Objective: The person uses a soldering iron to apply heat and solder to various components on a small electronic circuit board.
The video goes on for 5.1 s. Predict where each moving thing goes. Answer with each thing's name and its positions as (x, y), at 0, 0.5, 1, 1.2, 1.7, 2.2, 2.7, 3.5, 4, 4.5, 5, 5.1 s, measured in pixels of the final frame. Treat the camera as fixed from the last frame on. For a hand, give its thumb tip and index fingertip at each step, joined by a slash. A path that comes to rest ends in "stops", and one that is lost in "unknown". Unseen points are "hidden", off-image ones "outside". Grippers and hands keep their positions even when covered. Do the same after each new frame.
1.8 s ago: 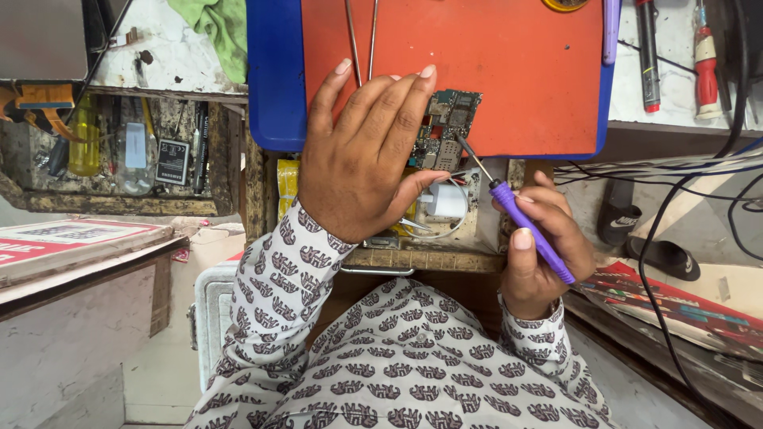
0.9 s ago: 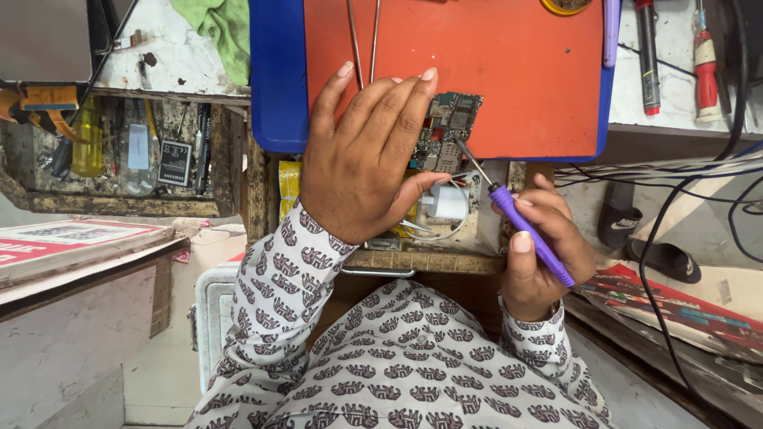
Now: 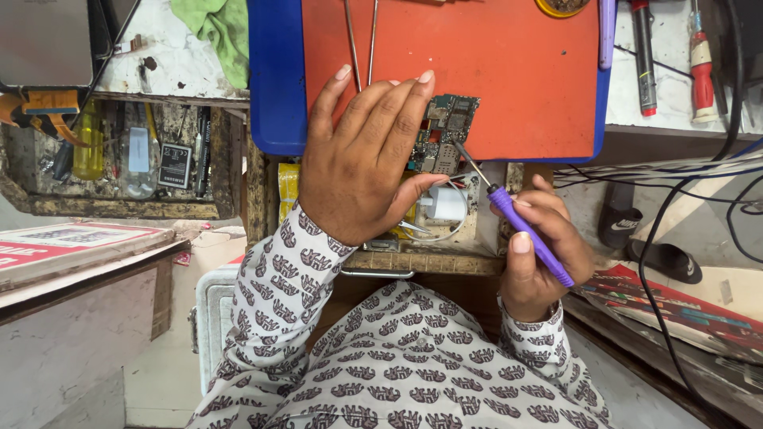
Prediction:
purple-handled soldering iron: (514, 213) (514, 212) (513, 213) (513, 213) (515, 213) (515, 219) (521, 243) (548, 352) (564, 338) (525, 253) (530, 216) (528, 212)
small green circuit board: (441, 135) (441, 134) (441, 135) (441, 135) (440, 136) (442, 139) (450, 166) (485, 265) (510, 265) (431, 166) (426, 120) (428, 113)
left hand: (447, 184)/(421, 75) (448, 183)/(422, 75) (448, 182)/(422, 73) (447, 183)/(421, 74) (447, 184)/(421, 75) (448, 186)/(423, 77) (455, 210)/(433, 113) (486, 300)/(484, 216) (513, 305)/(513, 213) (449, 213)/(416, 110) (414, 169)/(416, 67) (405, 163)/(416, 60)
right hand: (518, 232)/(521, 204) (519, 233)/(522, 204) (519, 232)/(521, 204) (520, 232)/(521, 204) (520, 233)/(522, 205) (520, 237)/(524, 209) (527, 260)/(528, 232) (545, 347)/(548, 320) (563, 346)/(561, 317) (529, 263)/(534, 227) (532, 244)/(540, 203) (533, 242)/(543, 202)

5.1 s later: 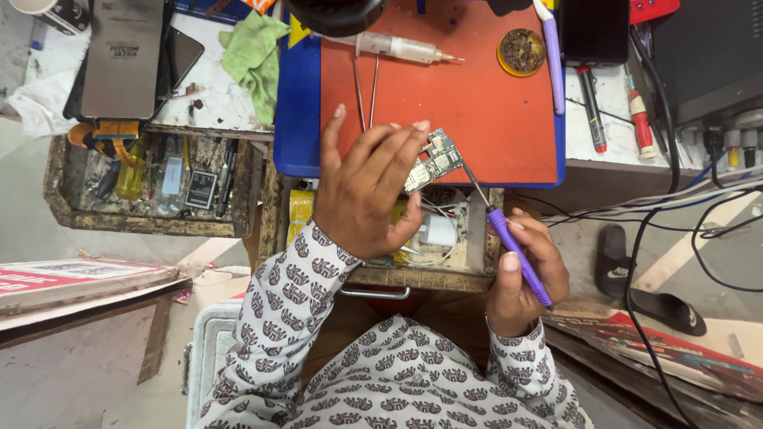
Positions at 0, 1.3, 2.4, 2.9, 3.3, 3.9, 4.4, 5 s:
small green circuit board: (429, 160) (442, 154) (443, 164) (444, 167) stops
left hand: (412, 196)/(420, 125) (419, 170)/(415, 111) (410, 173)/(424, 125) (407, 172)/(425, 129) (405, 171)/(425, 130) (405, 171)/(426, 131) (404, 169)/(425, 131) (399, 167)/(426, 133)
right hand: (510, 255)/(517, 226) (507, 238)/(510, 219) stops

